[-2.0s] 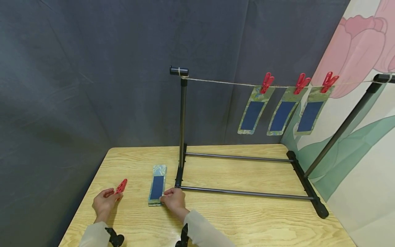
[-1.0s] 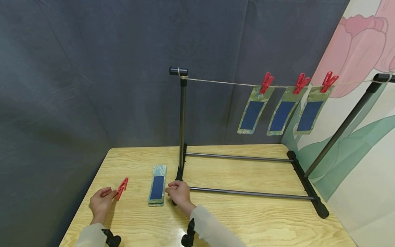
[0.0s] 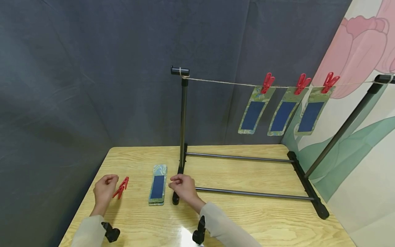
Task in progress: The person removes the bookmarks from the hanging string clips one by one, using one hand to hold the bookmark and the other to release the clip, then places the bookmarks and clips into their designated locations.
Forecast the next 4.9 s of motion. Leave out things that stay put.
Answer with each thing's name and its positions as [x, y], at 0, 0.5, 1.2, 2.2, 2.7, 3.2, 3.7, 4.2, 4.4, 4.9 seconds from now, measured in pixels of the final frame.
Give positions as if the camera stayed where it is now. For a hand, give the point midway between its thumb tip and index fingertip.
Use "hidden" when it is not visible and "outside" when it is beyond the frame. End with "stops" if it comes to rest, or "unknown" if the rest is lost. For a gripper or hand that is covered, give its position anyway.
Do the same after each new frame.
left hand: [121, 177] [120, 174] [129, 165] [139, 153] [144, 148] [148, 143] [153, 139] [157, 134] [160, 131] [168, 125]
right hand: [174, 183] [176, 181] [179, 178] [189, 170] [194, 165] [198, 162] [205, 158] [212, 153] [215, 152] [221, 150]

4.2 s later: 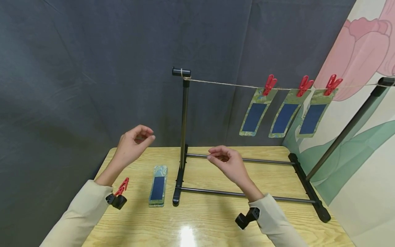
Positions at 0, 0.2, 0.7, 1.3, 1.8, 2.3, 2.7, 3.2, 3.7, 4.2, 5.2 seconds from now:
left hand: [157, 136] [161, 132] [168, 126] [178, 119] [187, 114] [194, 109] [198, 106] [203, 98] [207, 91] [215, 86] [229, 81]
right hand: [213, 155] [216, 154] [222, 152] [230, 146] [238, 143] [244, 140] [249, 139] [253, 138] stops

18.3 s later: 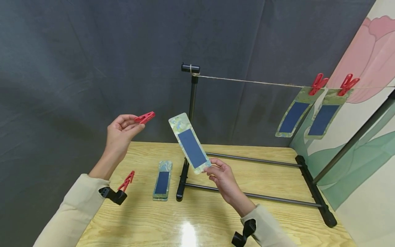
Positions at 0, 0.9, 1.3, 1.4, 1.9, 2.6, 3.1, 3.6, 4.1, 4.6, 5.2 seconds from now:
red clothespin: [146, 118] [134, 131] [130, 136] [129, 137] [127, 142] [126, 151] [126, 157] [127, 162] [128, 168] [128, 172] [128, 178]
blue bookmark with green patterned border: [190, 144] [178, 148] [176, 149] [175, 149] [174, 150] [174, 150] [171, 153] [169, 158] [169, 160] [170, 165] [169, 169]
left hand: [145, 122] [136, 136] [133, 140] [132, 142] [131, 146] [129, 154] [128, 159] [128, 166] [130, 171] [130, 175] [131, 182]
right hand: [210, 167] [195, 172] [189, 173] [188, 173] [185, 173] [184, 172] [183, 174] [180, 178] [179, 180] [178, 183] [178, 186]

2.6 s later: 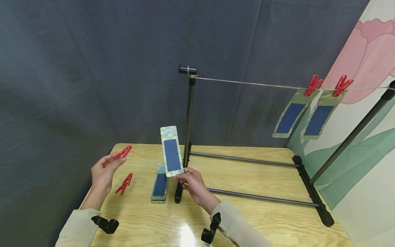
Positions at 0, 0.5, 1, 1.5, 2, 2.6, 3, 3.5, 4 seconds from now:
red clothespin: [123, 153] [124, 159] [124, 165] [125, 170] [125, 175] [126, 181] [127, 184] [127, 187] [128, 190]
blue bookmark with green patterned border: [172, 152] [169, 155] [167, 160] [167, 162] [168, 167] [167, 171] [167, 173] [166, 177] [165, 179]
left hand: [127, 156] [126, 162] [126, 168] [127, 173] [128, 178] [129, 184] [129, 189] [130, 192] [131, 194]
right hand: [182, 174] [181, 176] [178, 180] [177, 181] [176, 185] [176, 188] [176, 190] [174, 193] [172, 194]

